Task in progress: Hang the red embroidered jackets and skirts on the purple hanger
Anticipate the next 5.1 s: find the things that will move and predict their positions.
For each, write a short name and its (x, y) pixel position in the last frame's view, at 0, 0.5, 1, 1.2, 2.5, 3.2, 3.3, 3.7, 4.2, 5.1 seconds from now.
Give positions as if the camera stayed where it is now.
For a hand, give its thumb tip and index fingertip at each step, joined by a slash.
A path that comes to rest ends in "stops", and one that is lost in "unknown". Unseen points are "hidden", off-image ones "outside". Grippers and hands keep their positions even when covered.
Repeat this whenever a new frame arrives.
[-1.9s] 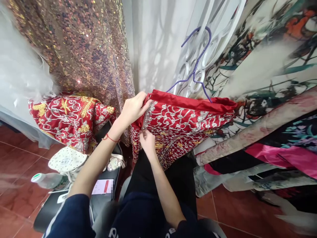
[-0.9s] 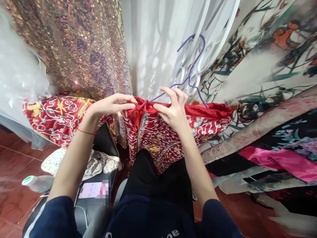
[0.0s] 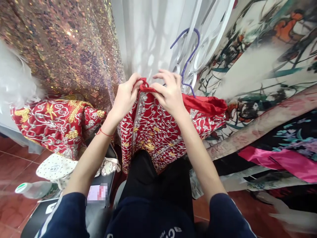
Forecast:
red embroidered skirt: (164, 129) (159, 125) (158, 126) (174, 123) (173, 119) (176, 120) stops
left hand: (143, 81)/(145, 82) (138, 72)/(138, 75) (146, 79)/(145, 80) (146, 79)/(147, 80) (155, 92)/(152, 96) (156, 93)/(153, 97) (156, 94)/(153, 97) (157, 95)/(154, 97) (157, 96)/(153, 98) (157, 98)/(154, 98)
right hand: (151, 89)/(147, 90) (146, 80)/(147, 83) (149, 78)/(148, 78) (152, 105)/(148, 105) (140, 131)/(142, 133) (141, 137)/(142, 140) (141, 137)/(142, 140) (142, 136)/(142, 137) (143, 131)/(143, 135) (143, 128)/(142, 131)

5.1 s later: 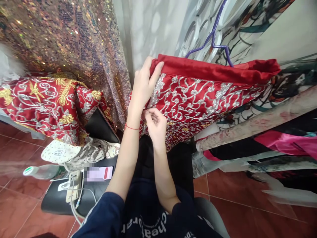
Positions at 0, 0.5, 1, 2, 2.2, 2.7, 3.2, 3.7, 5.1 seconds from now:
red embroidered skirt: (191, 99) (190, 100) (189, 101) (182, 102) (176, 102) (180, 103) (169, 101) (171, 102) (177, 105)
left hand: (165, 69)/(159, 72) (165, 66)/(159, 73) (154, 77)/(148, 67) (143, 112)/(139, 119) (136, 99)/(133, 100) (139, 69)/(138, 74) (116, 70)/(114, 68) (113, 66)/(117, 80) (140, 124)/(143, 115)
right hand: (145, 111)/(145, 115) (146, 110)/(148, 116) (144, 111)/(143, 113) (148, 78)/(144, 83) (195, 90)/(188, 89) (261, 85)/(254, 87) (242, 61)/(234, 59) (267, 54)/(253, 83) (141, 114)/(139, 106)

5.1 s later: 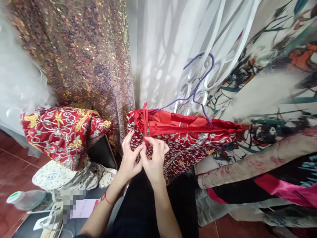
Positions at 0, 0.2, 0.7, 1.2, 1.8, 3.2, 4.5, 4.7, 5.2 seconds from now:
red embroidered skirt: (178, 142) (177, 140) (174, 141) (171, 142) (172, 141) (167, 143) (170, 141) stops
left hand: (143, 153)/(147, 145) (142, 164)/(147, 155) (144, 174)/(150, 170) (140, 180)/(145, 174) (134, 172)/(136, 180) (127, 170)/(128, 178) (132, 173)/(132, 172) stops
right hand: (146, 145)/(144, 139) (150, 161)/(149, 153) (145, 180)/(143, 173) (138, 171)/(139, 174) (142, 171)/(140, 170) (127, 194)/(126, 195) (135, 166)/(137, 163) (135, 172)/(132, 172) (138, 171)/(137, 174)

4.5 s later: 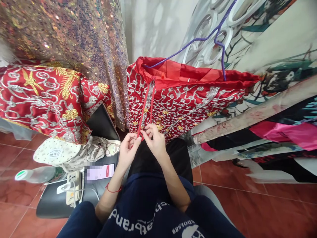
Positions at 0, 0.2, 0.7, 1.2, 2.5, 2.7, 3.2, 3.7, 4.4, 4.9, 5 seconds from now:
red embroidered skirt: (178, 100) (179, 99) (179, 100) (179, 99) (189, 104) (180, 106) (187, 109) (186, 113) (189, 107) stops
left hand: (140, 138)/(139, 138) (140, 138)/(138, 138) (139, 137)/(137, 137) (137, 135)/(135, 135) (151, 93)/(150, 93) (132, 69)/(130, 71) (159, 89)/(152, 71) (147, 66)/(145, 75) (158, 96)/(155, 96) (149, 84)/(147, 85) (143, 79)/(141, 80)
right hand: (142, 131)/(142, 129) (143, 136)/(140, 137) (147, 135)/(145, 138) (139, 141)/(135, 141) (156, 95)/(154, 98) (182, 70)/(174, 75) (188, 73)/(180, 79) (163, 93)/(156, 93) (154, 89)/(146, 87) (161, 85)/(155, 85) (167, 83)/(160, 83)

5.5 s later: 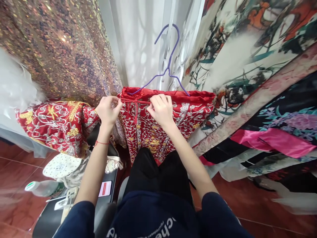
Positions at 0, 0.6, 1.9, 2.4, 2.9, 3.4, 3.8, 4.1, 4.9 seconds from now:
red embroidered skirt: (159, 124) (160, 122) (159, 114) (160, 114) (161, 123) (157, 127) (158, 122) (155, 123) (168, 124)
red embroidered jacket: (58, 126) (58, 126) (58, 126) (58, 126) (58, 126) (58, 126) (58, 126) (58, 126) (67, 113)
left hand: (118, 100)/(118, 102) (127, 101)/(130, 96) (128, 91)/(128, 99) (130, 95)/(129, 102) (130, 96)/(132, 103) (125, 102)/(127, 97) (108, 137)/(110, 135) (91, 144)/(94, 145) (59, 116)/(56, 117)
right hand: (152, 104)/(148, 104) (196, 102)/(198, 98) (190, 92)/(185, 100) (188, 92)/(182, 98) (191, 96)/(186, 100) (187, 100)/(185, 104) (187, 100)/(187, 103) (185, 101)/(185, 105) (92, 128)/(86, 106)

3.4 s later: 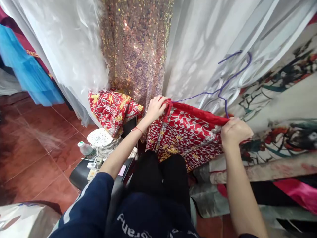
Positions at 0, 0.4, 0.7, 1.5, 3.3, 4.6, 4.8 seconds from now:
red embroidered skirt: (186, 136) (187, 131) (184, 131) (202, 138) stops
red embroidered jacket: (113, 111) (113, 111) (113, 111) (119, 101) (150, 118) (163, 122) (162, 123)
left hand: (166, 105)/(168, 100) (143, 130)/(144, 128) (126, 129)/(128, 131) (119, 103)/(116, 103) unknown
right hand: (230, 120)/(225, 124) (230, 121)/(228, 123) (228, 121)/(224, 125) (137, 119)/(139, 101) (191, 91)/(189, 93) (219, 120)/(217, 124) (237, 110)/(229, 115)

